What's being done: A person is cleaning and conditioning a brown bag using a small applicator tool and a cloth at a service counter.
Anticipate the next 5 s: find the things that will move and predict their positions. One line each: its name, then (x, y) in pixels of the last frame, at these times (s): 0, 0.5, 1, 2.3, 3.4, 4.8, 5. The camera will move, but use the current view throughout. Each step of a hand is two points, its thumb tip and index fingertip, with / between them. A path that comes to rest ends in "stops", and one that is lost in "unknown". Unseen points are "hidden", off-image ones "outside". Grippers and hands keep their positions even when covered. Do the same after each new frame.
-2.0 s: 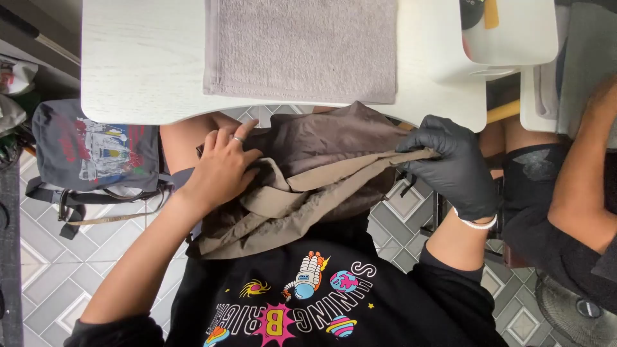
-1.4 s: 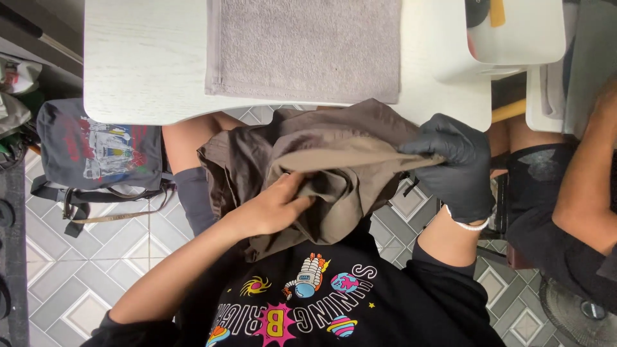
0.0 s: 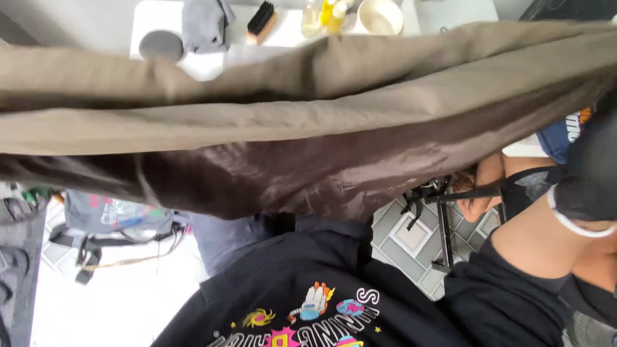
brown drawstring bag: hidden (292, 210) (294, 158) (295, 156) (292, 165) (299, 124) (296, 133)

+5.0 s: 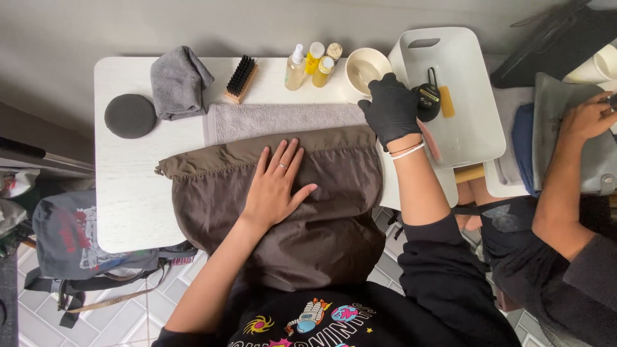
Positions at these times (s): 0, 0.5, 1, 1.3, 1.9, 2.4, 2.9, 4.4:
small clear toothbrush: (372, 79) (377, 84) (370, 96) (370, 97) (374, 97) (376, 100) stops
left hand: (318, 187)/(303, 150) (316, 194)/(299, 148) (318, 195)/(301, 150) (318, 194)/(301, 150) (235, 192)/(208, 168) (172, 180)/(155, 174) (170, 174)/(165, 167) (179, 178)/(167, 166)
right hand: (363, 102)/(371, 90) (385, 99)/(390, 86) (381, 109)/(378, 92) (381, 116)/(377, 97) (384, 116)/(380, 97) (385, 116)/(380, 101) (385, 117)/(383, 107) (381, 122)/(382, 107)

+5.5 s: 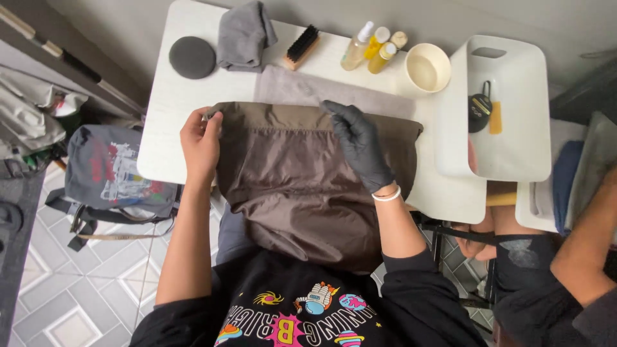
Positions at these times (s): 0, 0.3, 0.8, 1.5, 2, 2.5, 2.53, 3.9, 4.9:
small clear toothbrush: (318, 100) (246, 119) (240, 120) (249, 116) (238, 127) (247, 118) (243, 123) (238, 120) (226, 115)
left hand: (216, 115)/(218, 111) (208, 110)/(214, 105) (205, 111)/(217, 109) (209, 115)/(217, 121) (207, 114)/(216, 112) (206, 115)/(216, 118) (206, 116)/(216, 118) (203, 118)/(213, 109) (206, 116)/(212, 131)
right hand: (332, 116)/(322, 100) (258, 133)/(249, 119) (263, 139)/(250, 129) (269, 135)/(257, 123) (261, 141)/(247, 129) (266, 134)/(255, 125) (263, 135)/(253, 126) (261, 134)/(247, 124) (251, 132)/(237, 121)

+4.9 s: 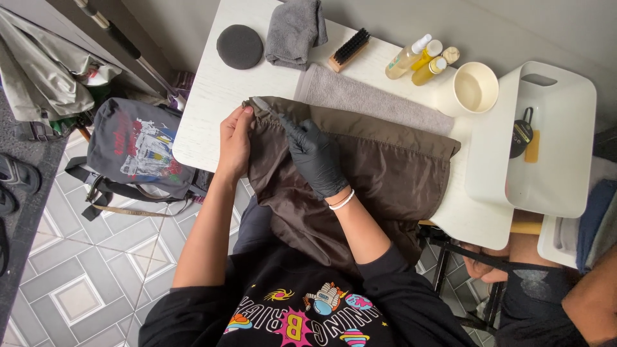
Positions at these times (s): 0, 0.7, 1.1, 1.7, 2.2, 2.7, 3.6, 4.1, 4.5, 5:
small clear toothbrush: (273, 112) (278, 109) (273, 112) (280, 115) (287, 114) (275, 126) (294, 121) (291, 129) (287, 122) (303, 112)
left hand: (248, 108)/(252, 124) (249, 107)/(248, 126) (250, 108)/(252, 126) (246, 106)/(246, 123) (247, 104)/(246, 124) (250, 106)/(249, 121) (252, 105)/(257, 114) (249, 107)/(256, 113) (247, 107)/(257, 111) (248, 107)/(257, 105)
right hand: (294, 131)/(283, 119) (294, 128)/(287, 114) (293, 128)/(286, 114) (296, 136)/(290, 124) (303, 133)/(297, 121) (293, 142)/(286, 135) (306, 137)/(303, 129) (306, 141)/(298, 133) (301, 140)/(296, 132) (311, 128)/(305, 114)

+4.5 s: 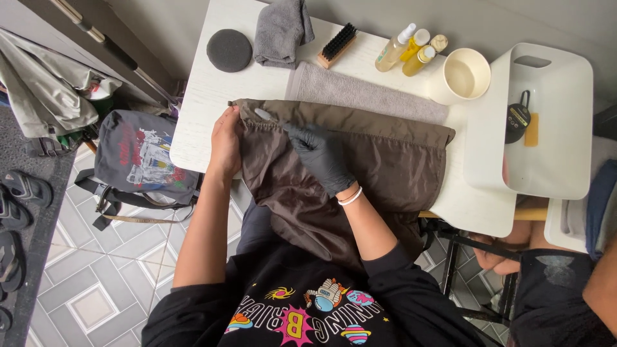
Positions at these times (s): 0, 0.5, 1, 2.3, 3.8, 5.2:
small clear toothbrush: (277, 121) (291, 110) (288, 112) (282, 119) (265, 118) (275, 127)
left hand: (238, 110)/(248, 112) (238, 109)/(247, 107) (240, 110)/(250, 108) (237, 109)/(247, 111) (250, 115)/(256, 116) (233, 119)/(241, 110)
right hand: (292, 138)/(286, 131) (300, 125)/(293, 113) (299, 131)/(294, 119) (297, 136)/(290, 127) (282, 135)/(276, 123) (284, 142)/(282, 134)

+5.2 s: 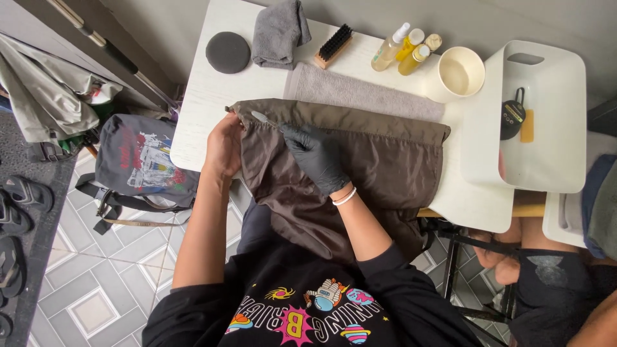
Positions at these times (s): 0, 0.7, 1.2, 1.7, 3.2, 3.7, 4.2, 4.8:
small clear toothbrush: (273, 123) (280, 126) (282, 126) (282, 127) (307, 96) (324, 88) (330, 86) (321, 87)
dark gray cloth: (280, 35) (280, 35) (280, 35) (280, 35) (280, 35) (282, 32) (275, 56) (268, 112)
left hand: (231, 119)/(240, 110) (234, 116)/(242, 103) (238, 112)/(248, 100) (240, 111)/(251, 101) (248, 133)/(210, 103) (276, 30)/(253, 17) (276, 39)/(263, 12) (262, 104)/(257, 108)
right hand: (282, 139)/(280, 131) (292, 137)/(287, 134) (297, 139)/(290, 131) (300, 139)/(290, 130) (314, 110)/(311, 98) (330, 109)/(328, 95) (336, 104)/(331, 94) (324, 109)/(327, 95)

